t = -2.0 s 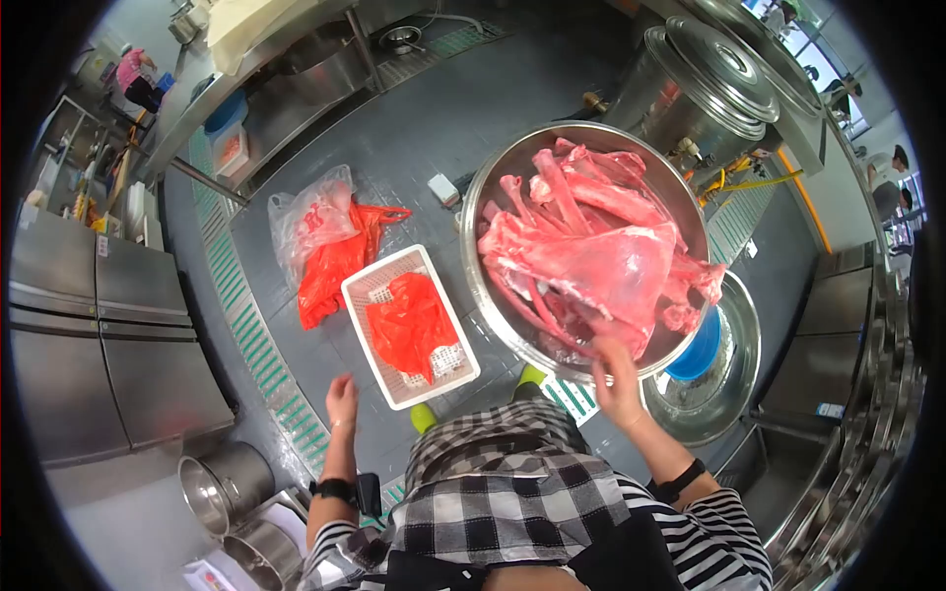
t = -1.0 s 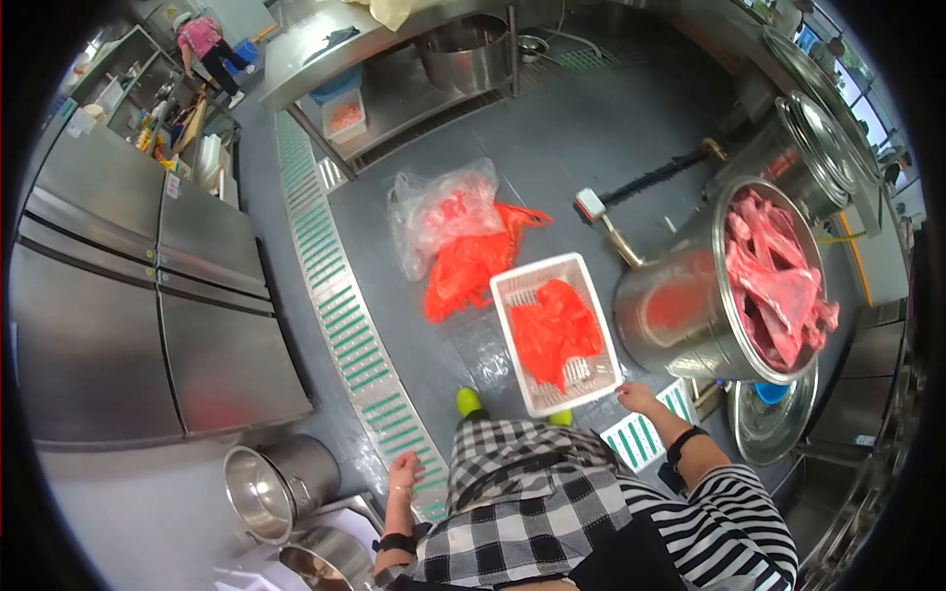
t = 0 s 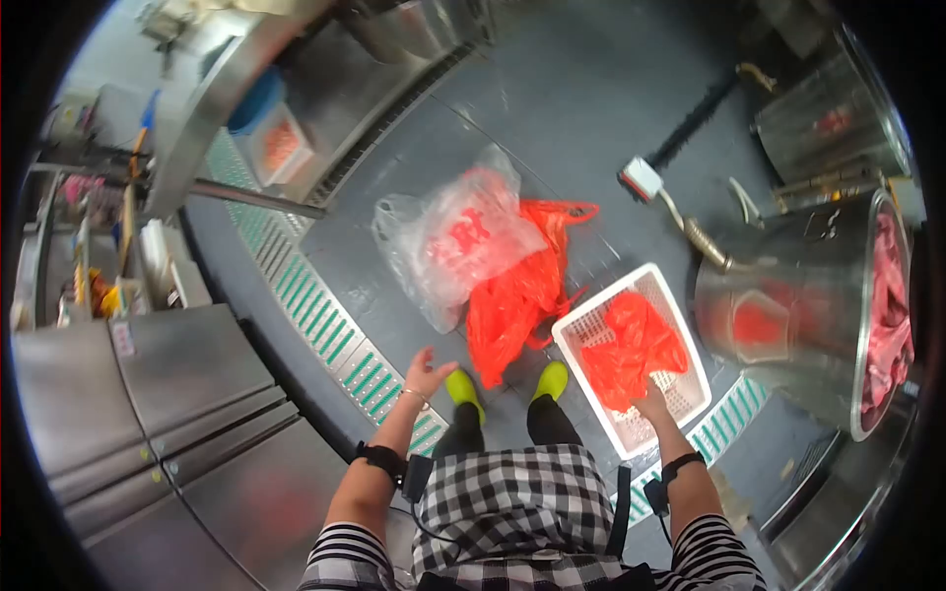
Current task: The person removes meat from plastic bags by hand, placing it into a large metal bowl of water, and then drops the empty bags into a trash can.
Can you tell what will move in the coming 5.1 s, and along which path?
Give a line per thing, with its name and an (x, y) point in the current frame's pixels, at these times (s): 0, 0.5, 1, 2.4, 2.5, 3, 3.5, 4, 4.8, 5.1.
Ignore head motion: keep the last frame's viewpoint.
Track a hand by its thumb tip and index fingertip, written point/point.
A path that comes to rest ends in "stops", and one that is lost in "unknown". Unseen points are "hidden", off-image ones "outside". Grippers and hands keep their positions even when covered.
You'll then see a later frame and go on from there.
bunch of red and clear plastic bags: (488, 263) (488, 263) (486, 257) (307, 253) (261, 286) (165, 359) (104, 308) (81, 196) (108, 139) (114, 135)
red plastic bag: (633, 349) (630, 349) (611, 283) hidden hidden hidden hidden hidden hidden hidden
left hand: (455, 366)/(432, 350) (512, 296)/(494, 259) (444, 274)/(440, 265) (303, 294)/(296, 273) (258, 313)/(253, 283) (158, 371)/(154, 356) (59, 383)/(56, 372) (131, 430)/(129, 431) (108, 246)/(109, 243) (105, 247)/(106, 246)
right hand: (631, 402)/(646, 374) (615, 370)/(638, 347) (619, 259)/(625, 251) (282, 318)/(280, 240) (217, 367)/(157, 279) (152, 385)/(139, 364) (93, 296)/(92, 296) (66, 179)/(64, 168) (98, 123)/(101, 118) (107, 115)/(110, 111)

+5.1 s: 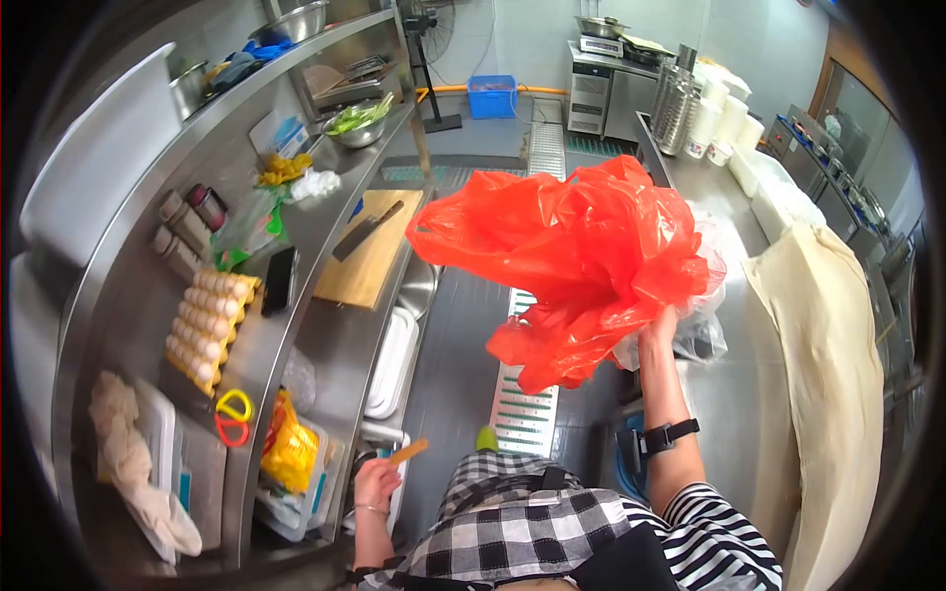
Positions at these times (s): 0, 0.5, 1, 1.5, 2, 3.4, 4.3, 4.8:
bunch of red and clear plastic bags: (584, 266) (573, 170) (547, 120) (495, 94) (446, 83) (340, 122) (346, 159) (347, 167)
steel trash can lid: hidden hidden hidden (352, 168) (352, 168) (351, 174) (327, 165) (327, 165)
left hand: (385, 465)/(385, 460) (442, 251)/(442, 250) (462, 180)/(462, 182) (458, 143)/(458, 145) (429, 124)/(430, 127) (367, 165)/(374, 168) (348, 146)/(347, 152) (356, 149)/(346, 155)
right hand: (665, 282)/(664, 273) (621, 175)/(619, 173) (582, 117)/(580, 117) (524, 84)/(521, 86) (466, 73)/(464, 75) (342, 102)/(341, 105) (350, 160)/(346, 163) (363, 177)/(360, 182)

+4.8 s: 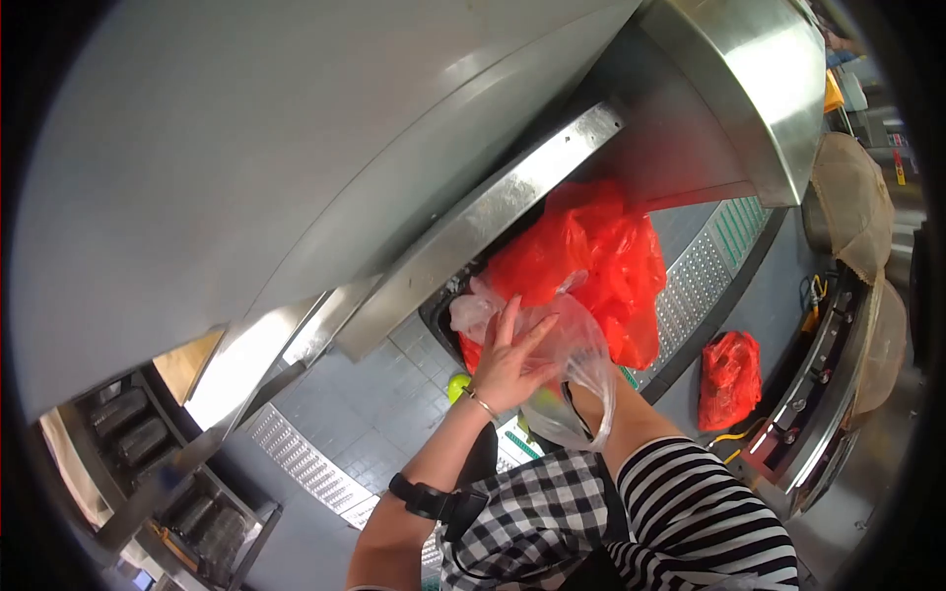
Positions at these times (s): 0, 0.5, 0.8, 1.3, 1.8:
bunch of red and clear plastic bags: (562, 295) (566, 297) (555, 296) (529, 286) (546, 314)
left hand: (549, 369)/(551, 319) (499, 325)/(494, 306) (509, 303)/(504, 284) (504, 313)/(498, 300) (481, 359)/(464, 324)
right hand: (530, 322)/(529, 306) (597, 362)/(602, 327) (562, 351)/(550, 310) (489, 288)/(488, 271) (568, 360)/(559, 326)

